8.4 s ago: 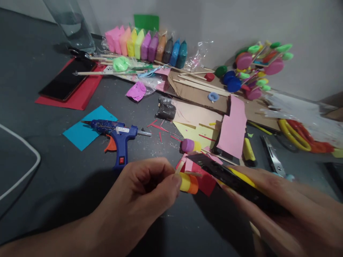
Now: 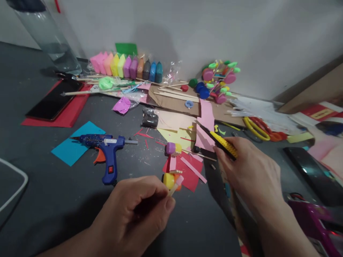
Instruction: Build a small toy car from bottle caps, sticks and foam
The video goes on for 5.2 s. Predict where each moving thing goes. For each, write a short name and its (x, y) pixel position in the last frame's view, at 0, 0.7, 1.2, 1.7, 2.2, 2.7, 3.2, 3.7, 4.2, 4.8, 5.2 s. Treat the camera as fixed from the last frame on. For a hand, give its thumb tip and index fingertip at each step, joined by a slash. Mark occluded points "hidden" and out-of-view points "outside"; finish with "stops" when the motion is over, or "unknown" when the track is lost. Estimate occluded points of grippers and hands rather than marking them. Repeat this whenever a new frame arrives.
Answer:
yellow and black utility knife: (219, 141) (229, 147) stops
short wooden stick with pink tip: (174, 188) (181, 208) (183, 221) (180, 207) (186, 220) (179, 207) (184, 220) (185, 243) (167, 195) (173, 201) (176, 212)
narrow pink paper strip: (193, 169) (193, 169) (193, 169) (193, 169) (193, 169) (193, 169) (193, 169) (193, 169) (193, 169) (186, 164) (193, 170)
left hand: (173, 195)/(153, 218) (177, 213)/(164, 239) (189, 226)/outside (185, 215)/(169, 251) (185, 220)/(171, 254) (173, 203)/(176, 211) (181, 206)/(168, 211) (193, 230)/(167, 223) (173, 183)/(167, 196) (174, 194)/(190, 201) (184, 210)/(187, 202)
right hand: (217, 145)/(222, 142) (210, 190)/(206, 175) (195, 214)/(184, 213) (210, 229)/(203, 231) (190, 217)/(187, 217) (190, 224)/(186, 203) (189, 244)/(189, 230) outside/(191, 245) (205, 159)/(206, 164) (194, 164)/(195, 170) (195, 166)/(193, 171)

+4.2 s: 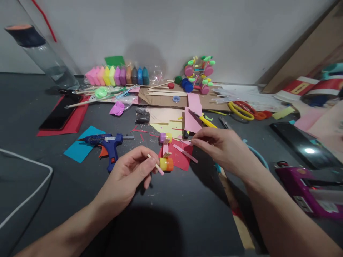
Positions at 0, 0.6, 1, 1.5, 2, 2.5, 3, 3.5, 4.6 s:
short wooden stick with pink tip: (156, 165) (161, 170) (163, 175) (164, 172) (168, 173) (166, 170) (166, 171) (166, 171) (165, 174)
narrow pink paper strip: (185, 153) (178, 149) (181, 150) (187, 152) (178, 173) (181, 171) hidden hidden hidden
left hand: (158, 155)/(156, 167) (163, 165)/(174, 168) (170, 174)/(171, 167) (168, 169)/(170, 163) (169, 171)/(172, 161) (169, 169)/(171, 170) (168, 169)/(169, 170) (163, 171)/(168, 172) (170, 172)/(167, 173)
right hand: (191, 140)/(193, 145) (186, 149)/(187, 154) (186, 150)/(186, 155) (189, 148)/(184, 152) (172, 170)/(175, 178) (172, 171)/(175, 178) (170, 171)/(174, 178) (167, 168)/(170, 177) (165, 175)/(170, 175)

